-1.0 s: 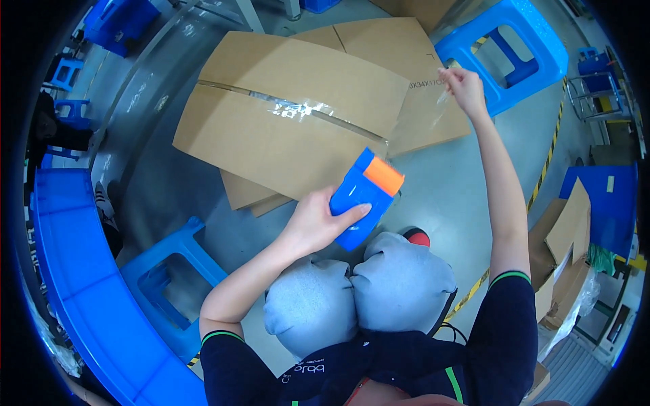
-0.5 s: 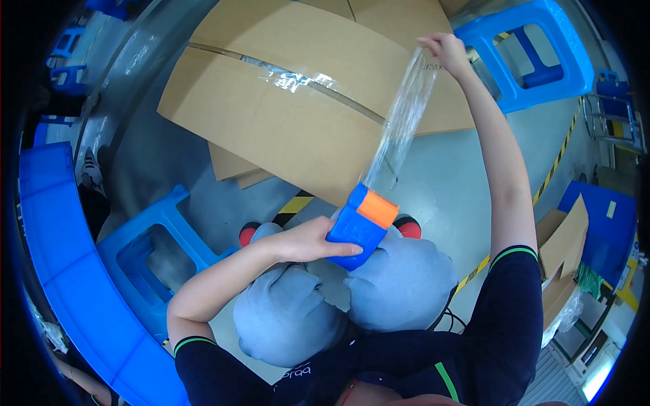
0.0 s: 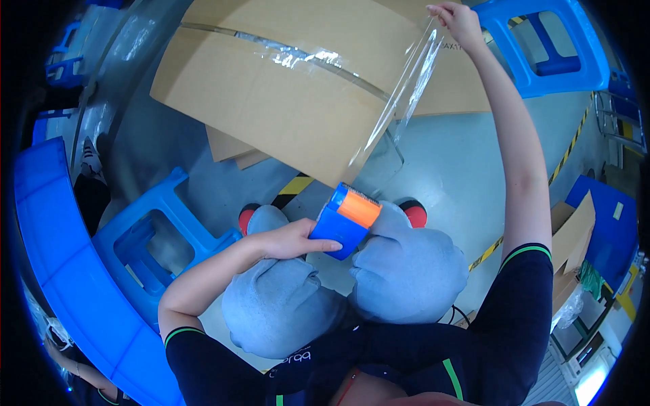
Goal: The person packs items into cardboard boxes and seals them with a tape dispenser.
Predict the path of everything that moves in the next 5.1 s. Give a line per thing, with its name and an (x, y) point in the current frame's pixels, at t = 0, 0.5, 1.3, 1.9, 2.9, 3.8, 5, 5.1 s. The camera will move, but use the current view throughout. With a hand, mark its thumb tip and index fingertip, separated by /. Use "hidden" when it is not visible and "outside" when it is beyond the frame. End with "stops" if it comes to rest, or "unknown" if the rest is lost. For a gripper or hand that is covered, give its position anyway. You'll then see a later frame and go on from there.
blue and orange tape dispenser: (344, 220) (333, 238) (329, 236) (330, 231) (297, 196) (295, 192) (298, 181) (298, 180)
strip of clear packing tape: (398, 101) (402, 109) (397, 119) (394, 119) (383, 88) (354, 99) (364, 87) (366, 86)
left hand: (339, 251)/(340, 250) (325, 265)/(321, 263) (320, 262)/(319, 255) (320, 255)/(323, 246) (296, 215)/(287, 213) (295, 204)/(290, 208) (302, 184)/(290, 192) (303, 183)/(291, 191)
right hand: (431, 8)/(438, 13) (450, 0)/(458, 7) (423, 32)/(423, 33) (461, 44)/(468, 39) (267, 120)/(248, 80) (266, 128)/(259, 121) (298, 152)/(265, 128) (299, 153)/(265, 128)

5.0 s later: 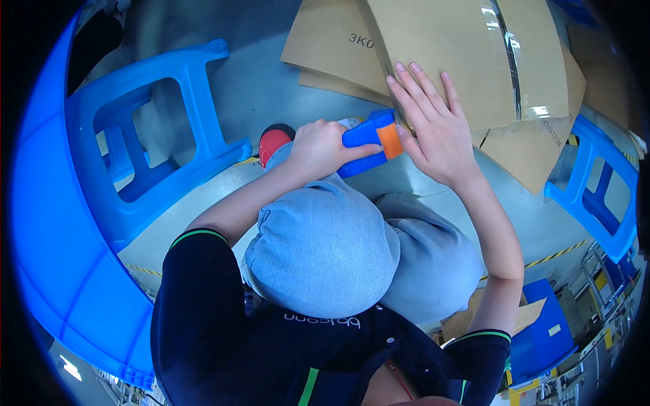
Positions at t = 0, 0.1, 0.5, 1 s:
left hand: (378, 152)/(350, 146) (380, 152)/(351, 145) (376, 151)/(332, 152) (381, 137)/(334, 140)
right hand: (408, 126)/(396, 78) (407, 128)/(396, 78) (407, 132)/(392, 79) (403, 113)/(391, 72)

